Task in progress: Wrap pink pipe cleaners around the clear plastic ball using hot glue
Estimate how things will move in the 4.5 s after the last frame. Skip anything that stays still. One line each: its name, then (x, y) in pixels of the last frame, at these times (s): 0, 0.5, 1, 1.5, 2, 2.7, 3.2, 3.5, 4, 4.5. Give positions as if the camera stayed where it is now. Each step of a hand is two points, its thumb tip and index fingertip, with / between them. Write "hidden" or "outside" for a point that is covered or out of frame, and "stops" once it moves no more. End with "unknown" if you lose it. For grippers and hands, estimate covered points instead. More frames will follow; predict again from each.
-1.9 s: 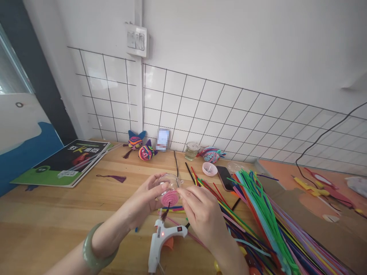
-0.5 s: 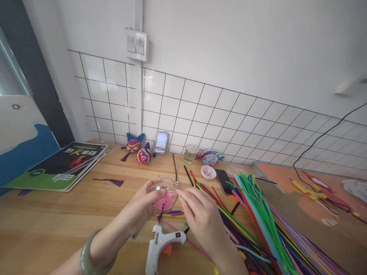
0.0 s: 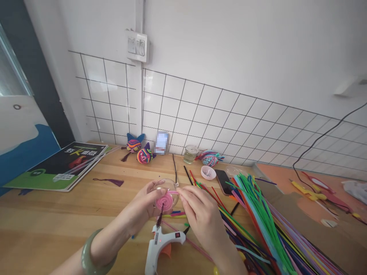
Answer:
clear plastic ball with tassel: (165, 194) (167, 197) (167, 197) (155, 183) (151, 174) stops
white hot glue gun: (158, 244) (158, 244) (158, 244) (158, 244) (154, 244) (191, 183) (186, 186) stops
coiled pink pipe cleaner: (165, 202) (167, 205) (167, 204) (154, 189) (151, 180) (153, 182) stops
left hand: (169, 187)/(166, 181) (168, 184)/(173, 185) (170, 187)/(170, 185) (158, 177)/(157, 170) (148, 168)/(154, 162) (153, 176)/(151, 163) (155, 177)/(150, 162) stops
right hand: (186, 196)/(175, 191) (184, 201)/(172, 197) (190, 196)/(179, 191) (184, 198)/(182, 204) (164, 248)/(175, 240) (193, 187)/(189, 186) (188, 191)/(186, 191) (188, 191)/(185, 187) stops

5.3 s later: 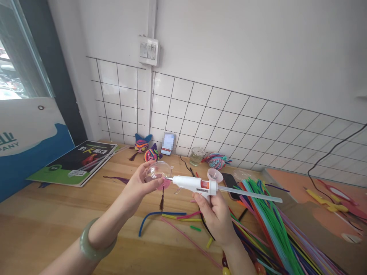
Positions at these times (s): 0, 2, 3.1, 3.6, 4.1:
clear plastic ball with tassel: (159, 175) (145, 162) (170, 186) (174, 192) (174, 193)
white hot glue gun: (196, 186) (148, 238) (154, 235) stops
coiled pink pipe cleaner: (164, 184) (150, 168) (174, 195) (178, 201) (179, 203)
left hand: (166, 177)/(160, 163) (151, 163)/(144, 152) (173, 185)/(168, 170) (178, 193)/(174, 177) (179, 196)/(175, 179)
right hand: (196, 192)/(194, 186) (152, 235)/(156, 235) (194, 197)/(187, 197) (192, 196)/(187, 201) (189, 198)/(186, 204)

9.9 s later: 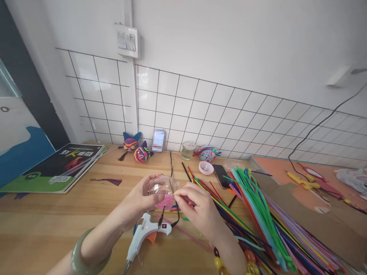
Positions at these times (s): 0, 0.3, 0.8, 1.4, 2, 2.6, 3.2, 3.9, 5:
right hand: (177, 196)/(173, 202) (177, 196)/(173, 203) (177, 196)/(173, 203) (177, 196)/(173, 203) (177, 196)/(173, 203) (177, 196)/(173, 203) (177, 196)/(173, 203) (178, 196)/(174, 204) (178, 197)/(167, 197)

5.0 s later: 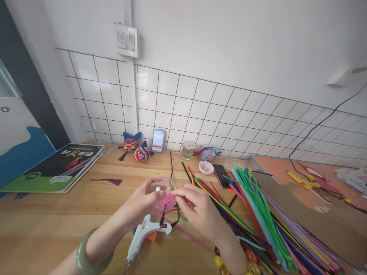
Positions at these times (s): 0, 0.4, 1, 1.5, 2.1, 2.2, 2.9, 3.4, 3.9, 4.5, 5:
right hand: (178, 197)/(167, 197) (178, 196)/(168, 196) (175, 195)/(167, 195) (177, 193)/(172, 197) (176, 193)/(170, 197) (175, 195)/(170, 198) (176, 194)/(172, 193) (177, 192)/(171, 193) (180, 190)/(173, 191) (180, 191)/(171, 189) (180, 191)/(169, 189)

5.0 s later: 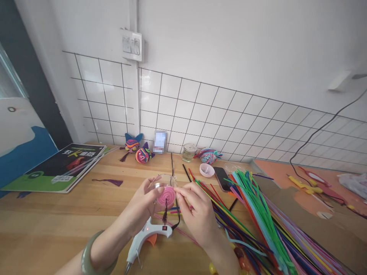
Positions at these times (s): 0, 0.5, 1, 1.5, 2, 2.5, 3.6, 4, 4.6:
right hand: (181, 193)/(171, 191) (181, 193)/(171, 191) (181, 193)/(172, 189) (181, 193)/(173, 191) (181, 193)/(173, 190) (181, 196)/(171, 188) (181, 200)/(172, 195) (181, 201)/(173, 195) (182, 197)/(173, 194)

